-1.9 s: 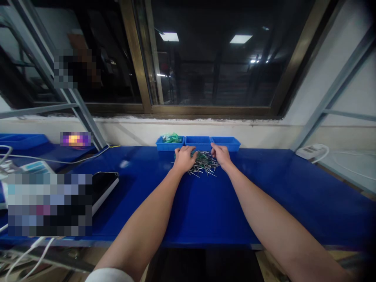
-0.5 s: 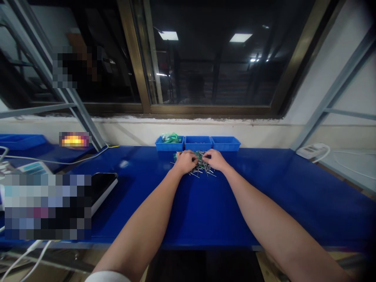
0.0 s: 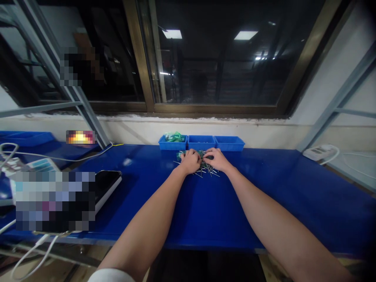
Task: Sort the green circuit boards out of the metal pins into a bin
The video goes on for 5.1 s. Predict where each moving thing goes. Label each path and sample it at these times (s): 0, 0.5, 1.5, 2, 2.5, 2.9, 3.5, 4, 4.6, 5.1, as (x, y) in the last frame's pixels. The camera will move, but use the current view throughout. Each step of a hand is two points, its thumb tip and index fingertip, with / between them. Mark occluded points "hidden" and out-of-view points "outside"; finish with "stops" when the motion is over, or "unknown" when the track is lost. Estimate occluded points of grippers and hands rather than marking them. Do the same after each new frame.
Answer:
thin metal pin: hidden hidden hidden hidden hidden hidden hidden (203, 151) (203, 152) (215, 148)
left hand: (201, 160)/(201, 160) (201, 154)/(202, 155) (200, 156)/(201, 153) (201, 160)/(202, 159) (201, 160)/(202, 159) (201, 160)/(202, 158) (202, 159)/(203, 156) (201, 152)/(203, 153) (201, 152)/(202, 153) (199, 150)/(200, 151)
right hand: (204, 160)/(203, 159) (206, 154)/(204, 154) (210, 149)/(208, 147) (208, 156)/(207, 156) (211, 158)/(209, 160) (211, 156)/(209, 158) (210, 153)/(209, 155) (205, 154)/(204, 155) (206, 153)/(207, 153) (217, 143)/(216, 151)

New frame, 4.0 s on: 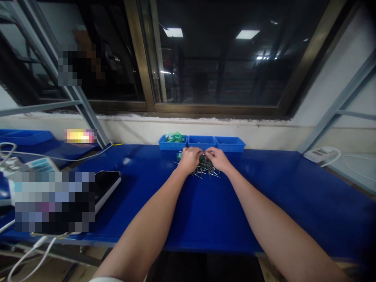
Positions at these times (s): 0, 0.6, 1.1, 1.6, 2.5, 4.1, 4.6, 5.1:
thin metal pin: (203, 152) (203, 153) (216, 149) hidden hidden hidden hidden hidden
thin metal pin: hidden hidden hidden hidden (207, 158) (216, 153) hidden hidden
left hand: (202, 153)/(203, 154) (201, 153)/(203, 154) (199, 151)/(200, 152) (196, 156)/(198, 154) (202, 162)/(202, 160) (197, 155)/(199, 154) (201, 158)/(201, 154) (205, 163)/(204, 159)
right hand: (206, 155)/(204, 156) (207, 154)/(207, 154) (217, 144)/(217, 153) (222, 147)/(220, 147) (208, 160)/(209, 164) (226, 139)/(218, 150) (213, 147)/(211, 149) (206, 160)/(206, 160)

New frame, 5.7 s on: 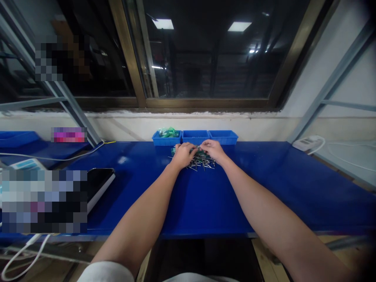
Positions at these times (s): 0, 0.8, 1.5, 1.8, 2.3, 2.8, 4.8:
right hand: (200, 146)/(202, 147) (205, 143)/(204, 146) (212, 137)/(207, 136) (206, 151)/(204, 151) (204, 152)/(203, 155) (200, 148)/(200, 149) unknown

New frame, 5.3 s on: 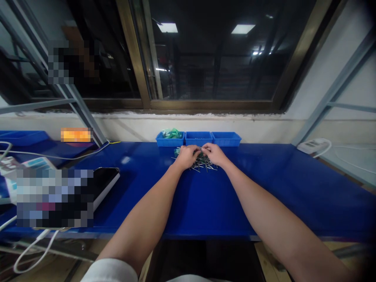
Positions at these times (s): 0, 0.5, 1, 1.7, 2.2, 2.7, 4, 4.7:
thin metal pin: (201, 149) (200, 148) (212, 147) hidden hidden hidden hidden hidden
left hand: (200, 152)/(201, 151) (197, 149)/(198, 152) (197, 147)/(198, 147) (201, 153)/(197, 147) (201, 154)/(199, 150) (200, 153)/(199, 145) (194, 146)/(193, 141) (202, 156)/(198, 149)
right hand: (202, 150)/(201, 151) (204, 148)/(205, 150) (214, 140)/(214, 147) (211, 150)/(209, 149) (207, 155)/(206, 154) (205, 154)/(204, 155) (223, 136)/(221, 138) (209, 153)/(207, 152)

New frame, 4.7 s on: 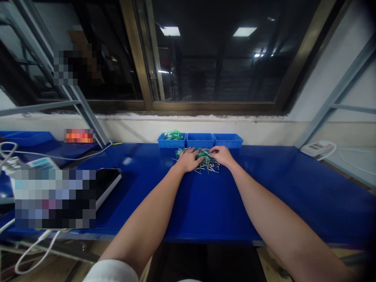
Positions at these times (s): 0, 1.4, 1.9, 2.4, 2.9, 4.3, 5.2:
thin metal pin: hidden (203, 150) (212, 145) hidden hidden hidden hidden
left hand: (203, 158)/(199, 150) (202, 152)/(203, 153) (199, 148)/(199, 148) (194, 148)/(195, 147) (199, 155)/(199, 152) (198, 159)/(204, 155) (200, 153)/(201, 147)
right hand: (210, 155)/(209, 154) (203, 148)/(204, 150) (212, 141)/(212, 151) (220, 135)/(211, 140) (207, 154)/(205, 151) (206, 155)/(203, 152) (204, 152)/(202, 152)

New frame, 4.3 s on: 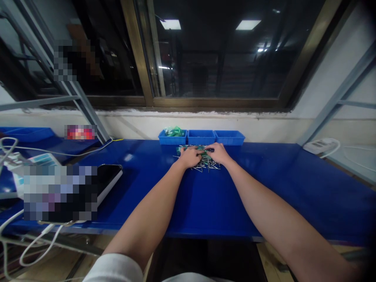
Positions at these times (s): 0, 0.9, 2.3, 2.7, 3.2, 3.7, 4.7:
left hand: (200, 156)/(206, 152) (202, 150)/(203, 144) (197, 149)/(199, 147) (199, 151)/(200, 149) (200, 152)/(201, 151) (200, 152)/(201, 151) (203, 151)/(202, 147)
right hand: (208, 152)/(205, 149) (206, 148)/(203, 149) (218, 139)/(215, 142) (215, 152)/(215, 152) (216, 154)/(214, 154) (215, 153)/(214, 153) (208, 145)/(210, 151)

